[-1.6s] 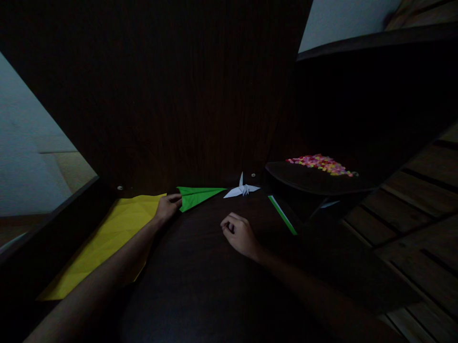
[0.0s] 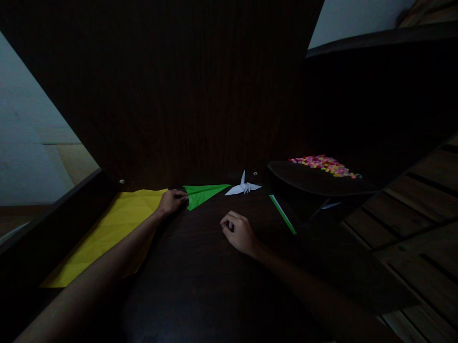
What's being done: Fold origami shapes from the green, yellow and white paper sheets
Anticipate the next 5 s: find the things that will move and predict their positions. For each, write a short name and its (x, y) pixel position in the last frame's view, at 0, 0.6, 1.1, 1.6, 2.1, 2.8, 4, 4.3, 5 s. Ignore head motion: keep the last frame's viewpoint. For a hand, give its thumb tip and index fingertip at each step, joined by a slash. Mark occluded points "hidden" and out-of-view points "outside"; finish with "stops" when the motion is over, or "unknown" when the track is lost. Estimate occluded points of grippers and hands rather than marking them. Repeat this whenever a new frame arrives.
yellow paper sheet: (111, 232) (111, 232) (126, 240) (135, 263) (136, 263) (140, 266) (195, 237) (198, 236) (197, 253)
left hand: (189, 197)/(188, 194) (171, 196)/(173, 196) (143, 212)/(143, 205) (148, 233)/(146, 224) (104, 230)/(109, 220) (122, 251)/(111, 234) (175, 226)/(175, 220) (174, 228)/(176, 228) (175, 234)/(188, 225)
right hand: (225, 226)/(221, 228) (225, 227)/(221, 229) (225, 227)/(221, 229) (214, 235)/(208, 239) (181, 245)/(180, 228) (165, 241)/(168, 230) (217, 224)/(217, 214) (222, 223)/(222, 220) (223, 217)/(212, 214)

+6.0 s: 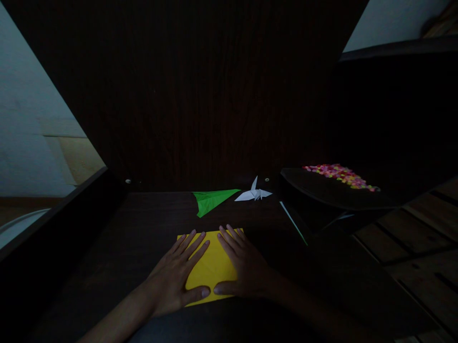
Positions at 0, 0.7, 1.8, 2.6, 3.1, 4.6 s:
yellow paper sheet: (211, 264) (211, 264) (210, 263) (213, 262) (214, 258) (217, 255)
left hand: (206, 292)/(211, 243) (195, 268)/(199, 234) (189, 259)/(195, 232) (190, 259)/(193, 230) (189, 268)/(190, 230) (195, 262)/(192, 227)

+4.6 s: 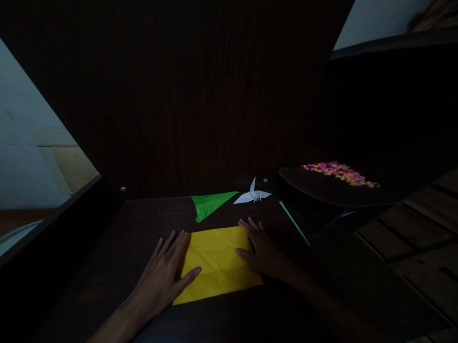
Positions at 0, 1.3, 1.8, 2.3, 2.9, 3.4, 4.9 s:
yellow paper sheet: (217, 261) (217, 264) (207, 255) (198, 250) (207, 249) (211, 245) (215, 260)
left hand: (195, 269)/(190, 233) (205, 294)/(212, 249) (185, 272)/(196, 245) (189, 257)/(196, 251) (186, 249)/(168, 219) (184, 246)/(172, 225) (186, 271)/(207, 256)
right hand: (238, 250)/(236, 223) (238, 247)/(241, 225) (255, 225)/(238, 228) (229, 267)/(225, 246) (239, 235)/(247, 218) (237, 248)/(243, 224) (241, 252)/(223, 246)

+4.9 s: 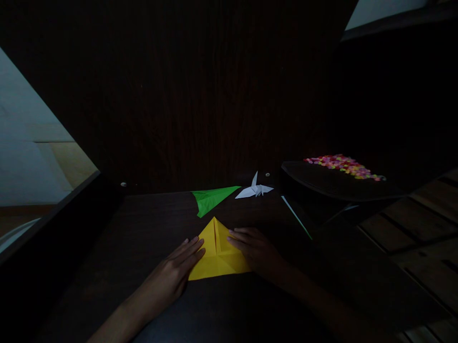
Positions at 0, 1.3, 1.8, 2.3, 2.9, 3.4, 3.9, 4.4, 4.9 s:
yellow paper sheet: (217, 254) (212, 269) stops
left hand: (188, 265)/(209, 251) (199, 271)/(213, 243) (201, 275)/(213, 245) (205, 280)/(216, 246) (201, 288)/(216, 257) unknown
right hand: (243, 246)/(225, 241) (232, 268)/(212, 254) (226, 281)/(215, 251) (220, 279)/(213, 245) (224, 274)/(220, 237) (229, 262)/(223, 232) (227, 271)/(218, 242) (229, 297)/(214, 268) (230, 292)/(217, 269)

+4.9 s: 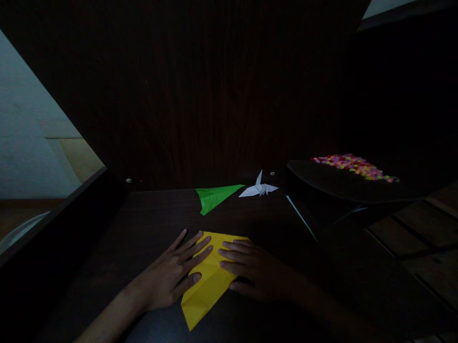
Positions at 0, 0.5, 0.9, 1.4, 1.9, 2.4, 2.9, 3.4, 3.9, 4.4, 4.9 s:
left hand: (200, 276)/(217, 250) (194, 265)/(215, 261) (197, 304)/(212, 263) (197, 269)/(213, 261) (190, 266)/(213, 261) (195, 269)/(212, 265) (193, 277)/(219, 269) (194, 276)/(217, 269) (191, 273)/(212, 270) (188, 270)/(203, 275) (184, 278)/(188, 285)
right hand: (232, 290)/(219, 267) (239, 279)/(222, 264) (239, 274)/(223, 263) (239, 268)/(225, 255) (239, 260)/(225, 248) (239, 263)/(226, 259) (233, 269)/(218, 266) (235, 269)/(219, 266) (243, 264)/(233, 266) (251, 262)/(247, 265) (243, 258)/(246, 261)

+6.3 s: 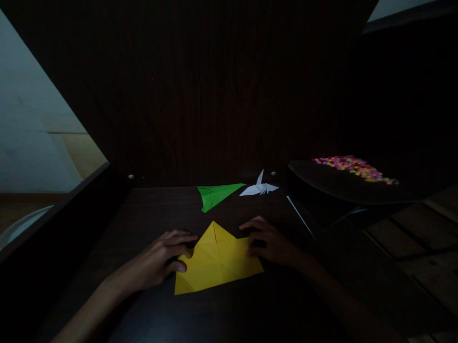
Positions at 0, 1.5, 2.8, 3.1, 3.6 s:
yellow paper sheet: (218, 260) (218, 257) (217, 250) stops
left hand: (187, 265)/(191, 264) (197, 260)/(205, 246) (192, 259)/(206, 257) (193, 260)/(207, 256) (192, 267)/(209, 259)
right hand: (246, 254)/(249, 251) (241, 251)/(233, 243) (245, 253)/(237, 256) stops

